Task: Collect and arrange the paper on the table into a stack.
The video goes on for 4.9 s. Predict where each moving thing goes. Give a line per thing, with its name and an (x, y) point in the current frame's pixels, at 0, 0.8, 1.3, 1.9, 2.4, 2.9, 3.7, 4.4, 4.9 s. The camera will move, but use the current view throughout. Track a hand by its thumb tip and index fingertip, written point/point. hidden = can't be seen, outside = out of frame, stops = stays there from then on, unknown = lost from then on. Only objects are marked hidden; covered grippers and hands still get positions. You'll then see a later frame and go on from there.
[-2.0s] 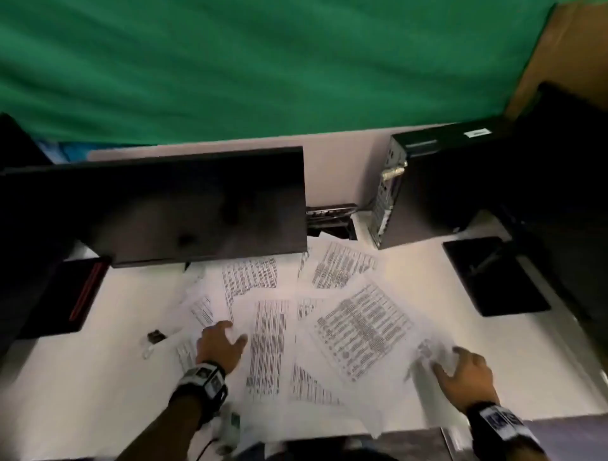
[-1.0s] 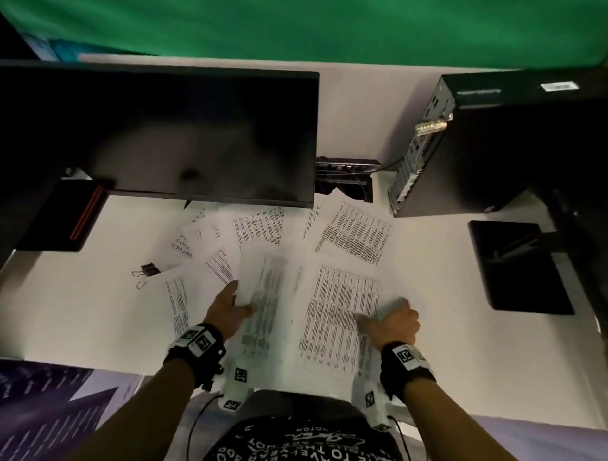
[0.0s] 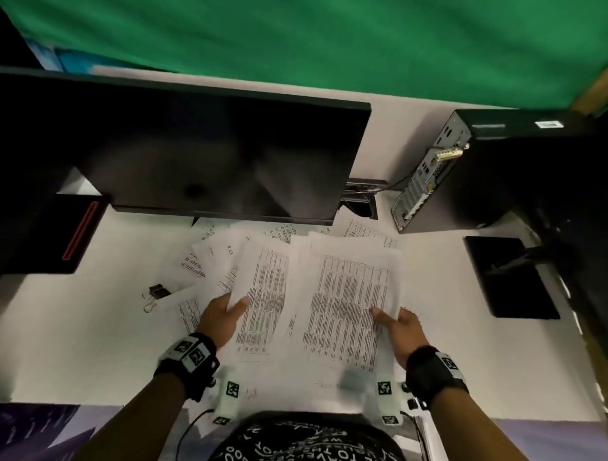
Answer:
stack of printed paper sheets: (323, 314) (333, 321) (350, 323) (360, 320) (362, 336) (364, 345) (374, 348) (376, 348) (378, 344)
bunch of printed paper sheets: hidden hidden hidden hidden hidden hidden (310, 310) (309, 308) (314, 298)
left hand: (248, 293)/(251, 299) (284, 292)/(265, 282) (312, 306)/(301, 291) (326, 306)/(313, 316) (300, 244)/(293, 248) (325, 316)/(312, 287) (308, 310)/(274, 297) (299, 305)/(280, 295) (307, 285)/(300, 284)
right hand: (372, 309)/(370, 313) (388, 334)/(381, 316) (381, 331)/(378, 318) (395, 337)/(388, 324) (402, 342)/(399, 326) (396, 334)/(396, 326) (408, 352)/(409, 336) stops

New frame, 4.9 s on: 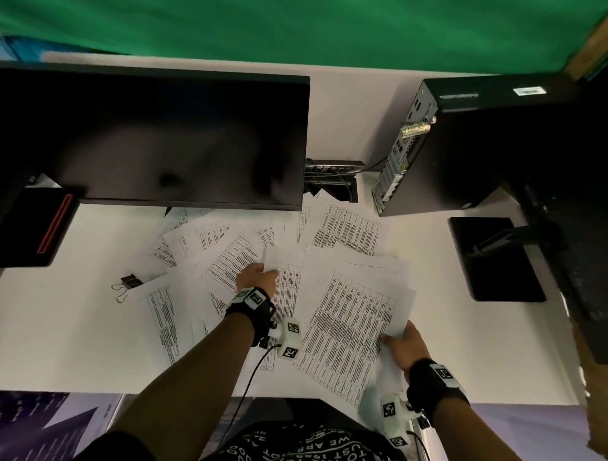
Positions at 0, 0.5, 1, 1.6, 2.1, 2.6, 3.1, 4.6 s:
stack of printed paper sheets: (348, 331) (347, 330) (347, 331) (341, 330) (371, 316) (353, 324) (375, 310) (358, 324)
bunch of printed paper sheets: (285, 285) (278, 294) (271, 305) (199, 256) (291, 326) (270, 317) (289, 296) hidden
left hand: (277, 272)/(272, 272) (288, 272)/(263, 266) (244, 252)/(234, 250) (148, 227)/(152, 224) (250, 271)/(245, 273) (249, 260)/(240, 254) (248, 230)/(235, 237) (262, 263)/(251, 257)
right hand: (379, 337)/(379, 321) (380, 336)/(379, 319) (381, 337)/(380, 319) (378, 327)/(378, 313) (374, 317)/(375, 313) (379, 327)/(376, 315) (377, 318)/(377, 314) (384, 334)/(390, 324)

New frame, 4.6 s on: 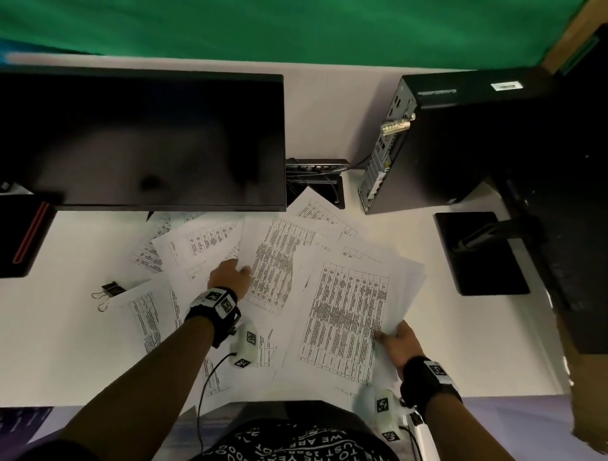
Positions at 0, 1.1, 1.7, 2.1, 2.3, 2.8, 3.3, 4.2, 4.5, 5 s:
few printed paper sheets: (277, 264) (252, 274) (253, 276) (256, 277) (244, 274) (187, 243) (129, 111) hidden hidden hidden
pair of printed paper sheets: hidden hidden hidden hidden hidden (201, 302) (216, 307) (216, 307) (217, 300) (237, 310)
left hand: (247, 265)/(236, 260) (298, 315)/(298, 300) (242, 300)/(193, 301) (226, 301)/(215, 299) (200, 290)/(198, 289) (102, 223)/(118, 214) outside (309, 306)/(304, 288) (265, 286)/(265, 274) (228, 300)/(197, 271)

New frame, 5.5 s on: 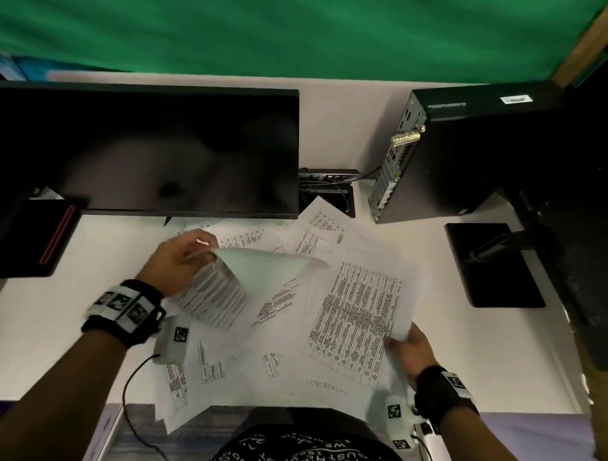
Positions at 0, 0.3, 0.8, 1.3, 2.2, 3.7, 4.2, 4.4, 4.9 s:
stack of printed paper sheets: (353, 321) (361, 305) (369, 283) (414, 255) (250, 314) (235, 313) (249, 314) (255, 313) (255, 313)
pair of printed paper sheets: (233, 285) (272, 255) (297, 284) (273, 267) hidden hidden hidden hidden hidden
left hand: (211, 256)/(218, 249) (233, 249)/(232, 254) (266, 276)/(264, 274) (257, 272)/(270, 253) (215, 312)/(217, 303) (207, 310)/(202, 310) (214, 318)/(207, 311) (212, 320)/(207, 311) (206, 319)/(205, 310)
right hand: (386, 341)/(385, 321) (375, 326)/(374, 305) (383, 303)/(380, 287) (440, 282)/(450, 273) (291, 311)/(288, 288) (418, 270)/(429, 260) (283, 305)/(289, 312) (300, 294)/(304, 296) (293, 298)/(303, 291)

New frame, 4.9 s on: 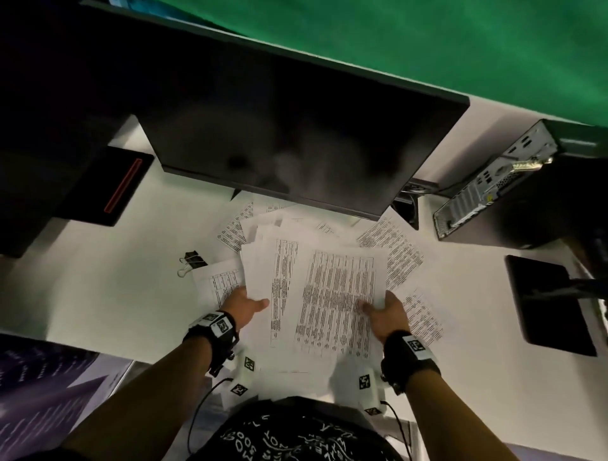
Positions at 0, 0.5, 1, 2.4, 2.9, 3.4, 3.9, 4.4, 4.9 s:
stack of printed paper sheets: (318, 306) (305, 299) (308, 299) (306, 304) (315, 311) (313, 308) (321, 304) (379, 265) (379, 263)
printed paper sheets with tables: (394, 247) (394, 247) (394, 247) (467, 233) (345, 291) hidden hidden hidden hidden
left hand: (267, 301)/(263, 292) (273, 304)/(267, 293) (275, 302)/(267, 293) (274, 293)/(272, 291) (266, 301)/(268, 294) (273, 294)/(272, 288) (281, 289)/(277, 276) (336, 272)/(325, 258) (323, 275)/(321, 242)
right hand: (362, 299)/(369, 294) (365, 305)/(387, 291) (394, 292)/(431, 317) (459, 278)/(467, 282) (368, 317)/(371, 309) (355, 322)/(368, 306) (352, 306)/(376, 288) (402, 296)/(404, 281) (416, 311)/(437, 268)

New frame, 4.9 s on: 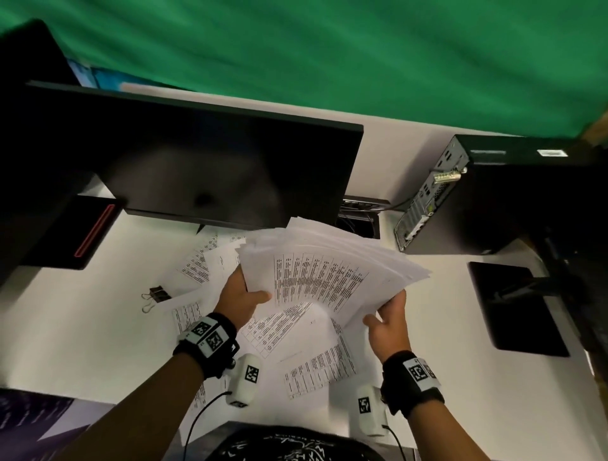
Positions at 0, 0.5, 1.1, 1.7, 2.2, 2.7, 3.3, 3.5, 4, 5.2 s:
stack of printed paper sheets: (323, 280) (323, 269) (336, 273) (353, 345) (354, 343) (354, 345) (350, 342) (351, 342) (351, 342) (366, 344)
small bunch of printed sheets: hidden hidden hidden (275, 303) (281, 306) (279, 305) (279, 305) (281, 309) (265, 292) hidden
left hand: (269, 297)/(266, 266) (277, 264)/(271, 246) (286, 268)/(287, 249) (246, 304)/(218, 277) (248, 308)/(213, 289) (259, 312)/(227, 312) (263, 316)/(243, 314) (264, 289)/(244, 297) (231, 277)/(227, 283) (277, 312)/(262, 294)
right hand: (366, 325)/(379, 280) (359, 286)/(378, 263) (356, 303)/(362, 289) (378, 364)/(382, 368) (378, 361)/(385, 366) (377, 361)/(383, 363) (378, 359)/(382, 360) (379, 357)/(384, 359) (378, 359)/(382, 358) (393, 368)/(393, 357)

